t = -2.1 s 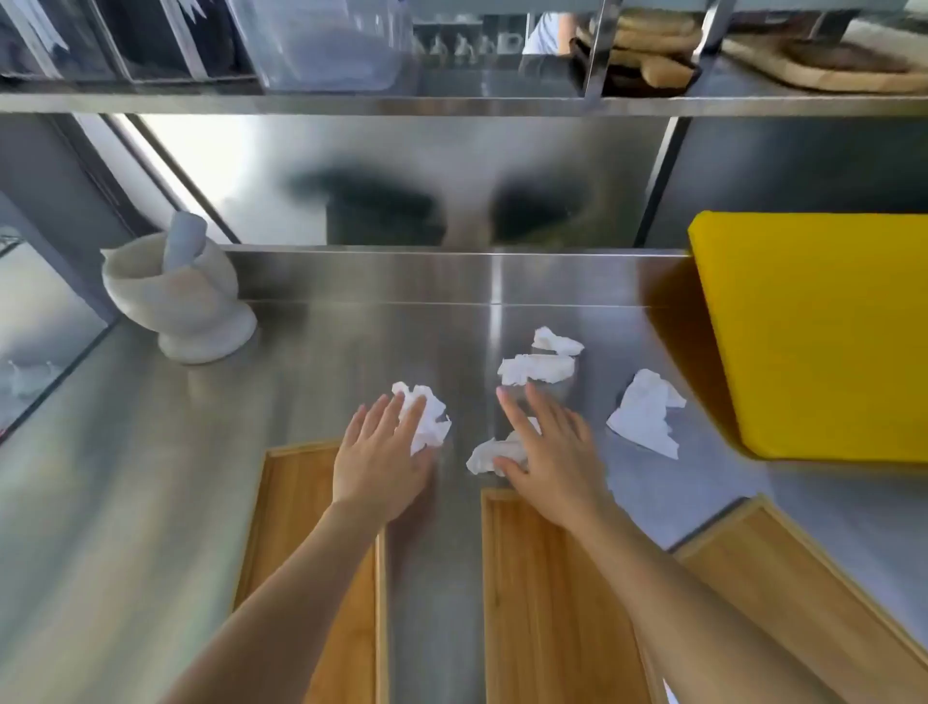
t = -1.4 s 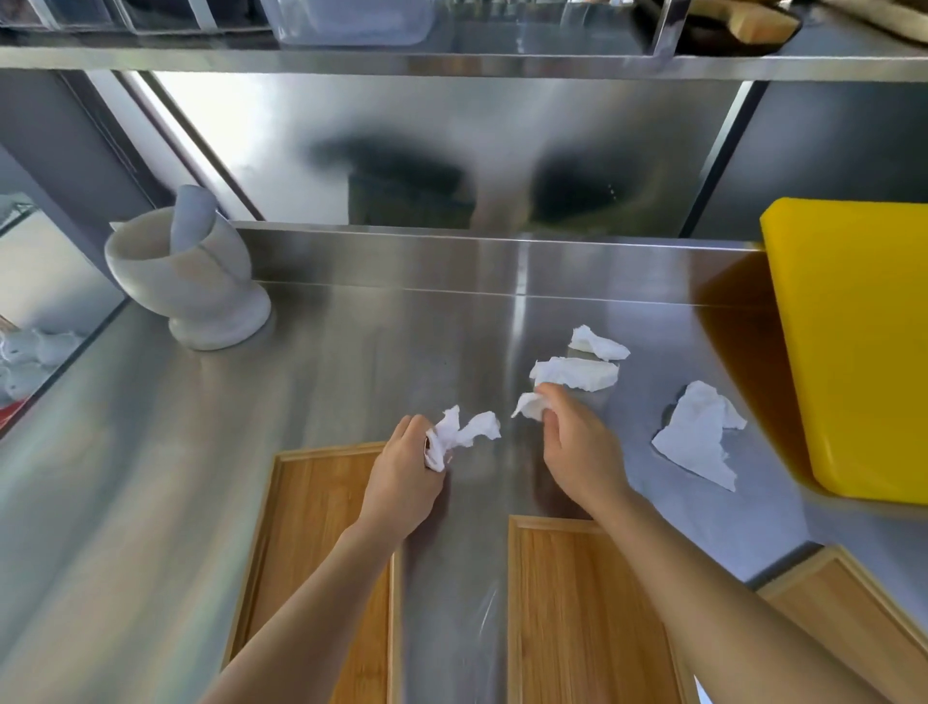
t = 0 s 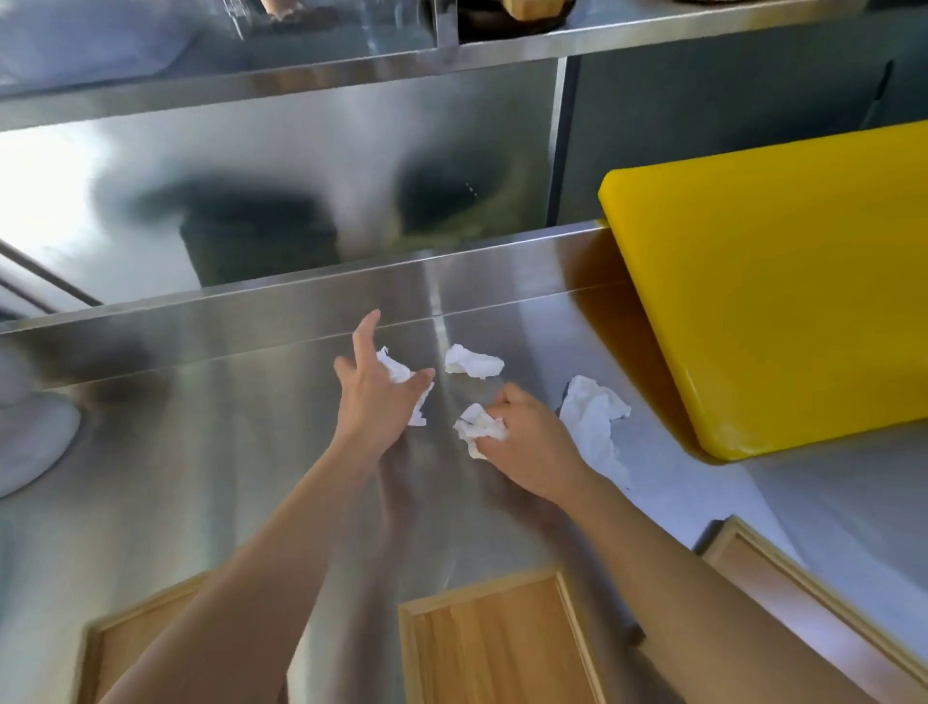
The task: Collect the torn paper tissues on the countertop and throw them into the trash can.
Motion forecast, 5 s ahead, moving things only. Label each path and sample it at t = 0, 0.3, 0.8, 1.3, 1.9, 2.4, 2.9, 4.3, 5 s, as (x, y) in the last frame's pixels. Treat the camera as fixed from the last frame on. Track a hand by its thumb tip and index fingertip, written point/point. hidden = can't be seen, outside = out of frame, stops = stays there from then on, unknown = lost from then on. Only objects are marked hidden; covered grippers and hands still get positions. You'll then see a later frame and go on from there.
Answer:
crumpled white tissue: (406, 386) (462, 409) (464, 430) (456, 461) (470, 548) outside hidden outside hidden
crumpled white tissue: (478, 428) (567, 411) (622, 377) (575, 406) (626, 433) outside hidden outside hidden
small white tissue scrap: (473, 363) (480, 363) (473, 392) (459, 416) (465, 462) outside hidden hidden hidden
large white tissue piece: (594, 424) (594, 424) (594, 424) (577, 460) (632, 536) outside hidden outside hidden
left hand: (433, 366)/(380, 307) (495, 376)/(471, 297) (463, 398)/(463, 403) (460, 412)/(446, 432) (478, 467)/(446, 508) outside unknown
right hand: (466, 425)/(476, 444) (558, 415)/(557, 401) (605, 376)/(606, 381) (564, 412)/(592, 391) (613, 430)/(624, 406) outside unknown

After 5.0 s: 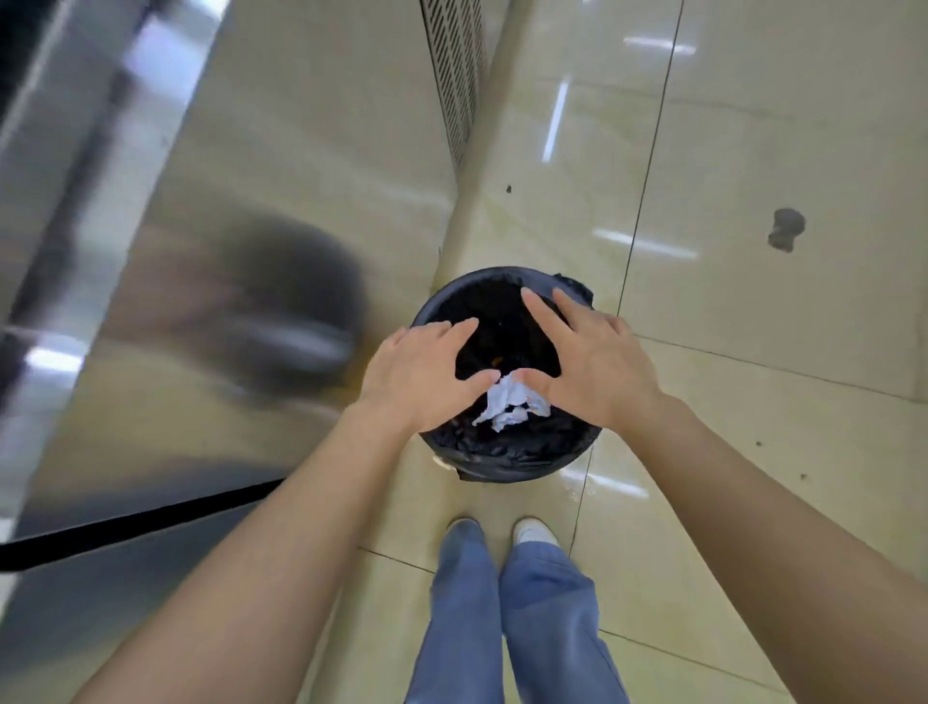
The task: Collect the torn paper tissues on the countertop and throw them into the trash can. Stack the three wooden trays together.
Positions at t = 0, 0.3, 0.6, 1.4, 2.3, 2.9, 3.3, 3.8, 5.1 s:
left hand: (497, 362)/(476, 306) (432, 152)/(378, 40) unknown
right hand: (513, 361)/(525, 277) (527, 163)/outside unknown

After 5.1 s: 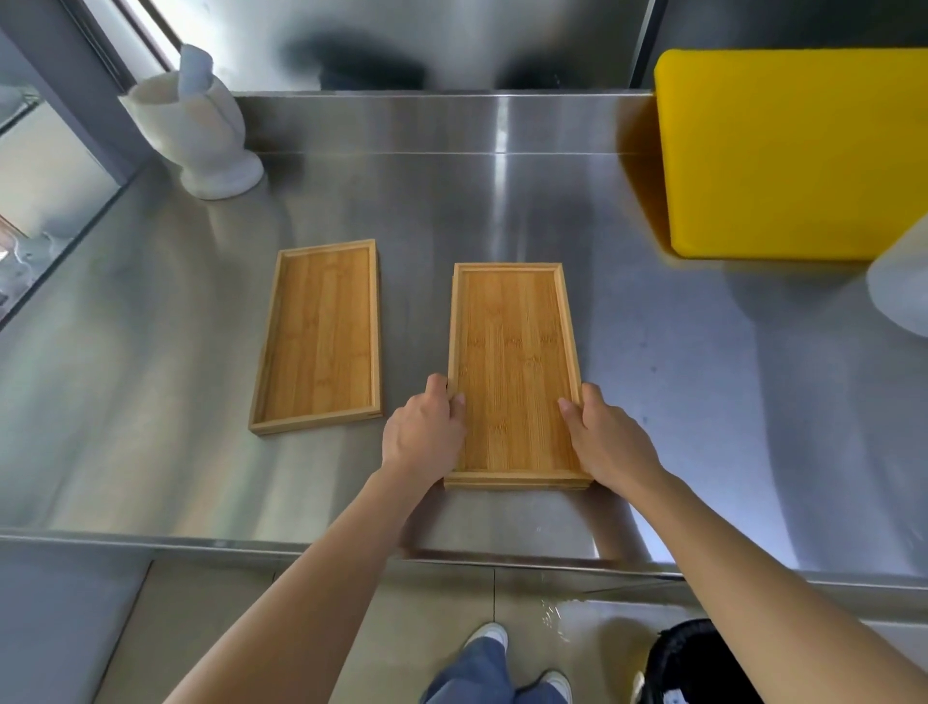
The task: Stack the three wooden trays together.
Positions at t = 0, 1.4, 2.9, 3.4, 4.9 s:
rectangular wooden tray: (513, 370) (516, 376) (518, 479) stops
rectangular wooden tray: (320, 335) (320, 335) (334, 332) (337, 336) (511, 358)
left hand: (457, 387)/(444, 389) (467, 483)/(442, 424) (303, 381)/(257, 364) (265, 360)/(268, 385) (457, 377)/(439, 404)
right hand: (560, 397)/(572, 403) (553, 482)/(567, 430) (335, 374)/(386, 345) (356, 332)/(372, 337) (568, 386)/(580, 405)

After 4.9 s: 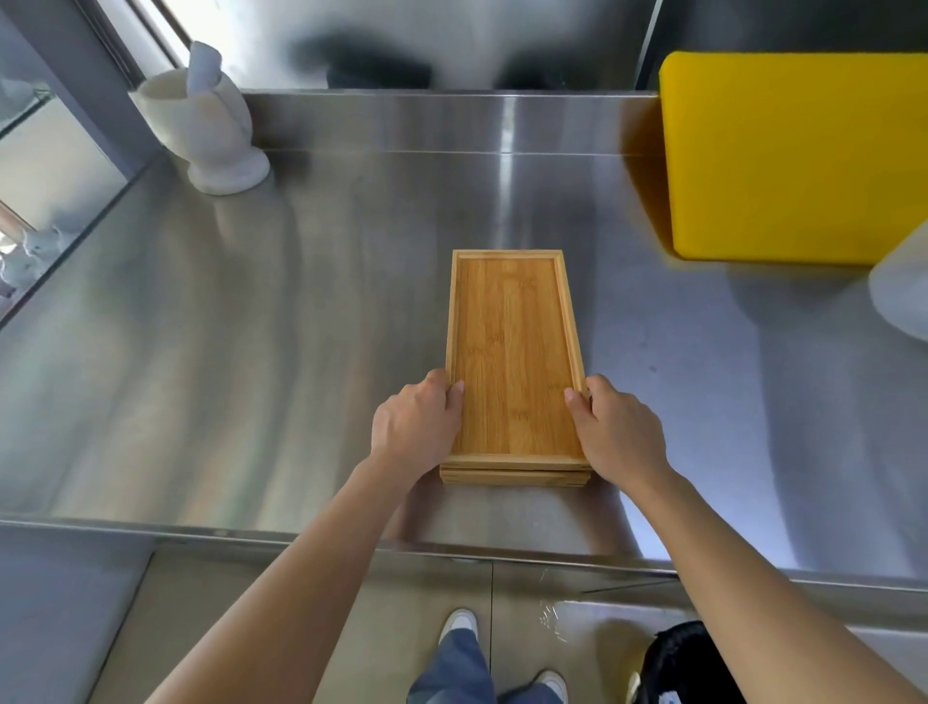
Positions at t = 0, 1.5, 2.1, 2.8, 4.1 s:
left hand: (457, 372)/(439, 399) (470, 468)/(447, 398) (472, 475)/(448, 402) (453, 385)/(473, 403) (434, 372)/(461, 398)
right hand: (567, 383)/(579, 402) (547, 478)/(578, 399) (548, 483)/(580, 402) (597, 399)/(555, 406) (576, 385)/(547, 404)

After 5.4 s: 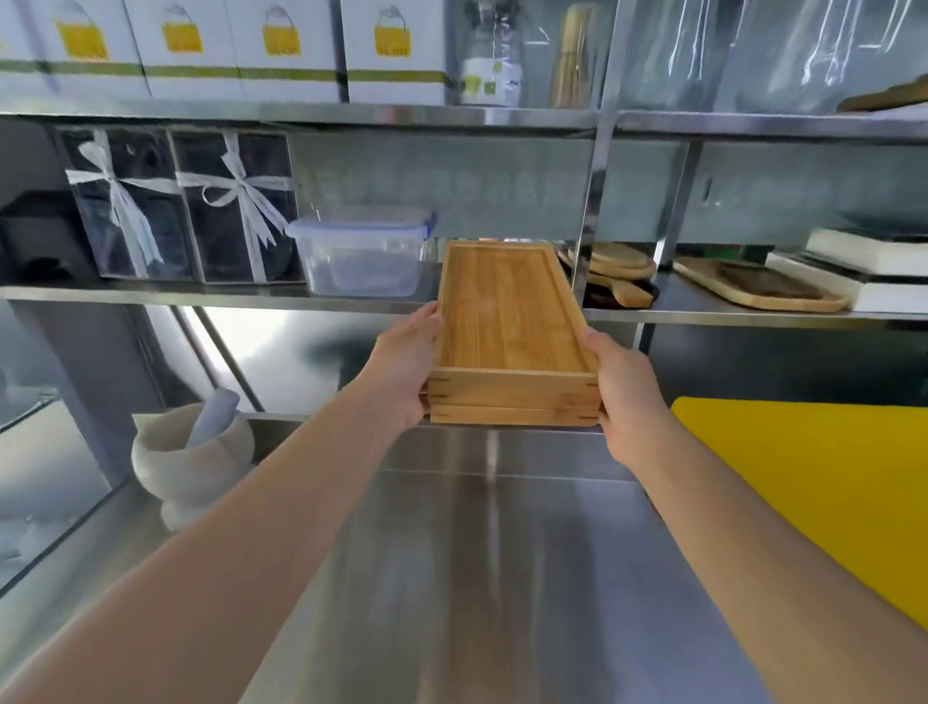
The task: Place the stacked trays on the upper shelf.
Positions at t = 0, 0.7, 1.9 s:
rectangular wooden tray: (513, 398) (494, 310) (489, 288)
rectangular wooden tray: (513, 417) (493, 323) (488, 299)
rectangular wooden tray: (510, 316) (491, 274) (489, 262)
left hand: (439, 303)/(459, 299) (454, 266)/(455, 279) (445, 293)/(453, 303)
right hand: (579, 327)/(570, 347) (525, 274)/(529, 282) (509, 299)/(520, 292)

